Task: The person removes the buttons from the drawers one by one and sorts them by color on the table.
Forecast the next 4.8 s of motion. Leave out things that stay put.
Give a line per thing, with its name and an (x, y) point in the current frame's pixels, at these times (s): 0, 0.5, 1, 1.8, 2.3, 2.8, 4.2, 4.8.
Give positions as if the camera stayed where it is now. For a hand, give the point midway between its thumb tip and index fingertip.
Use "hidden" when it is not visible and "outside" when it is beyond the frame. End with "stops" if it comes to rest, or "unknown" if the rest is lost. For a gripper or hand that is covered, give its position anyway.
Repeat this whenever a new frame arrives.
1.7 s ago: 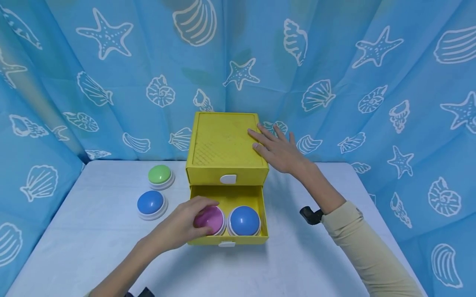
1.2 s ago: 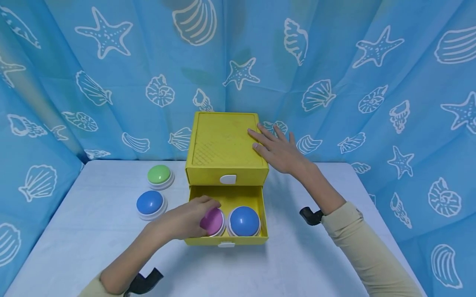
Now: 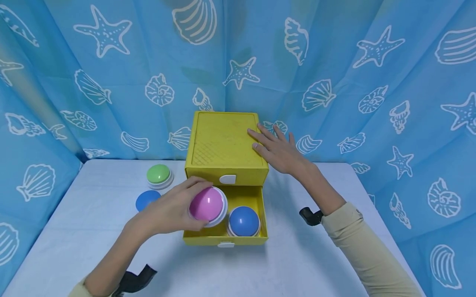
pink round button: (208, 206) (180, 205) (158, 216) (144, 235) (142, 242) stops
left hand: (216, 203) (188, 202) (170, 212) (156, 230) (154, 236) (154, 235) (157, 218) (187, 204)

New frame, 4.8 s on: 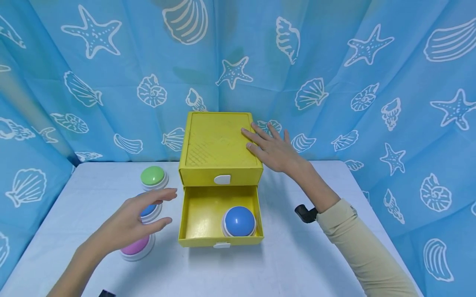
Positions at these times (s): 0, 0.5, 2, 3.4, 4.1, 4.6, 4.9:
blue round button: (239, 222) (239, 222) (239, 222) (207, 206) (151, 207) (123, 207) (117, 206)
left hand: (182, 205) (214, 207) (245, 217) (215, 201) (160, 201) (132, 203) (125, 201)

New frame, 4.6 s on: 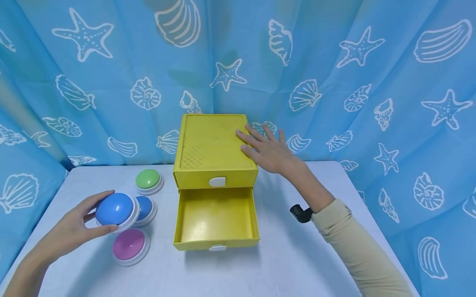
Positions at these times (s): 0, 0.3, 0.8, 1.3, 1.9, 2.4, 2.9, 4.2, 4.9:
blue round button: (117, 211) (110, 210) (104, 208) (103, 208) (106, 208) stops
left hand: (126, 206) (119, 204) (112, 202) (111, 203) (115, 204) (117, 204) (114, 197) (144, 219) (195, 253)

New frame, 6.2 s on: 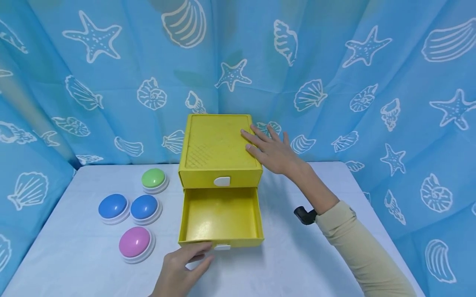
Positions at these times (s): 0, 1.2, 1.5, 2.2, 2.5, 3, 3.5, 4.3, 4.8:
yellow drawer with white handle: (221, 218) (221, 212) (221, 207) (221, 197) stops
left hand: (218, 249) (224, 232) (222, 223) (224, 200) (224, 197) (223, 198) (224, 205) stops

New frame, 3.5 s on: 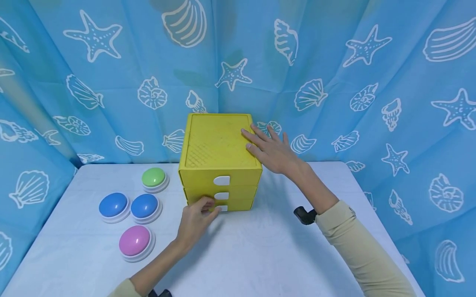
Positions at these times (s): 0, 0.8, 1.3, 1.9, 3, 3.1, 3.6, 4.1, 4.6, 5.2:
yellow drawer with white handle: (222, 206) (221, 206) (221, 206) (221, 210) (221, 224) stops
left hand: (223, 204) (225, 208) (224, 207) (224, 216) (222, 245) (222, 246) (223, 250) (225, 251) (226, 233) (236, 217)

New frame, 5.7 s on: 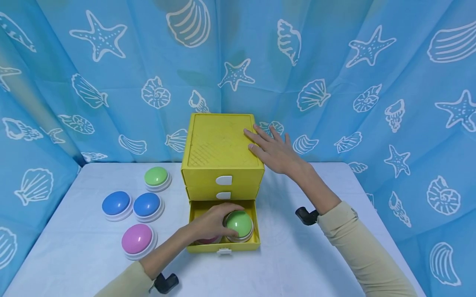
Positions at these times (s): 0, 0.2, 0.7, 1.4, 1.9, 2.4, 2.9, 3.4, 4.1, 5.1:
green round button: (239, 225) (239, 225) (239, 225) (238, 222) (220, 220) (166, 207) (129, 185) (122, 176) (125, 176) (128, 179)
left hand: (246, 220) (246, 220) (246, 222) (244, 219) (227, 214) (173, 201) (137, 180) (132, 173) (133, 172) (136, 176)

